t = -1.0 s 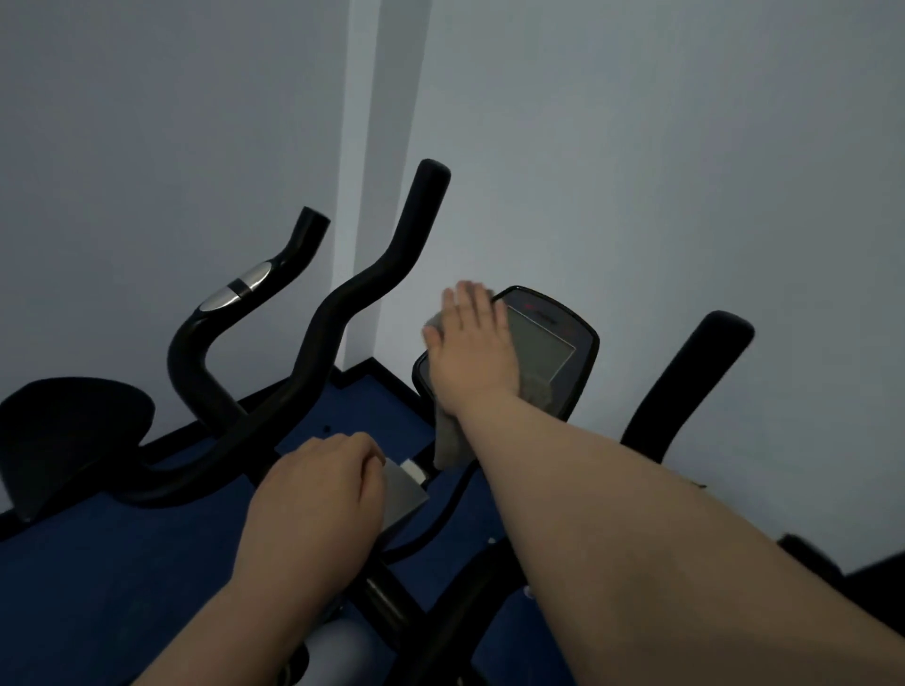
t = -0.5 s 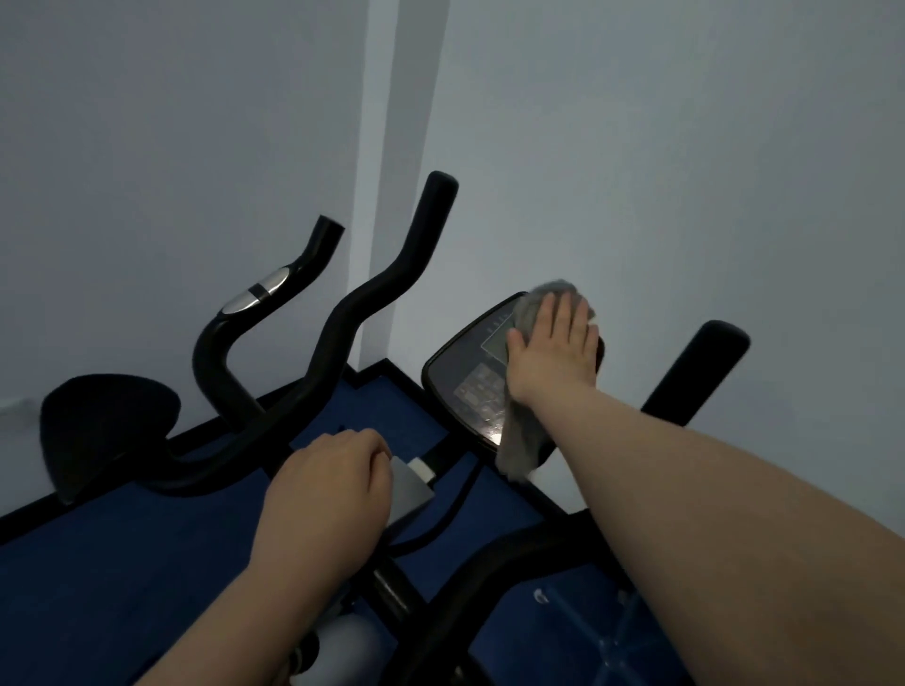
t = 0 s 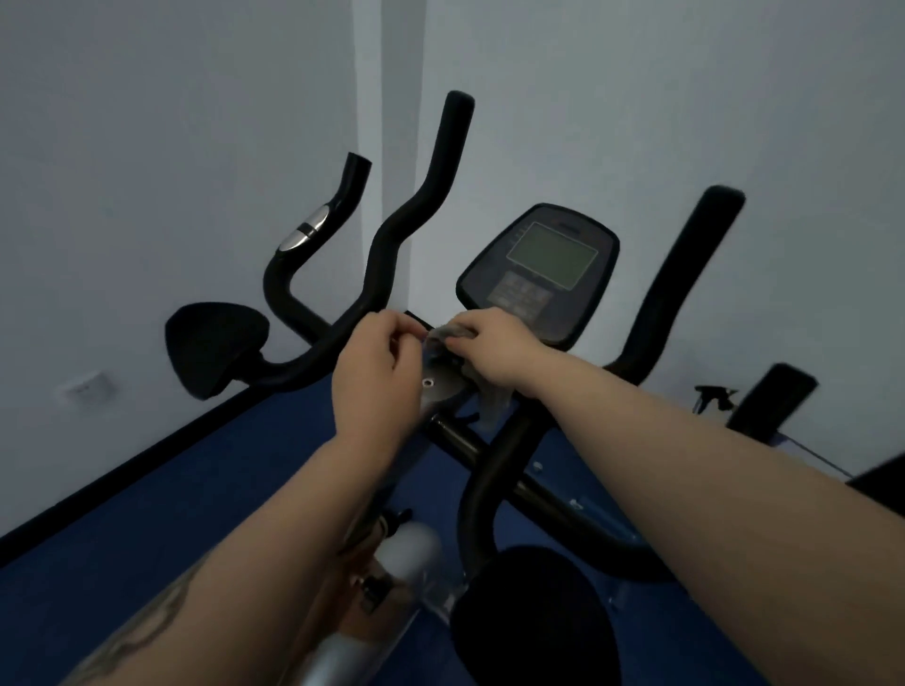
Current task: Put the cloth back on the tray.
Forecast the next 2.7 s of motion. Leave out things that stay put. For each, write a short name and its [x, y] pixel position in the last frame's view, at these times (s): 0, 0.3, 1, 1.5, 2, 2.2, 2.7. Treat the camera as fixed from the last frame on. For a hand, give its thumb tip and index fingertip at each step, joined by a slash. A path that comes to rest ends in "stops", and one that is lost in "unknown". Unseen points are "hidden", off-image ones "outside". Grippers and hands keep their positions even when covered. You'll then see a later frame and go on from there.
gray cleaning cloth: [471, 365] [483, 436] outside outside [864, 498] [804, 489] [775, 510]
left hand: [407, 334]/[427, 333] [428, 417]/[449, 410] outside [851, 638]/[842, 646] [802, 476]/[792, 483] [801, 465]/[793, 470] [762, 484]/[759, 493]
right hand: [446, 339]/[449, 350] [486, 440]/[469, 429] outside outside [876, 476]/[872, 481] [820, 473]/[814, 474] [788, 492]/[779, 494]

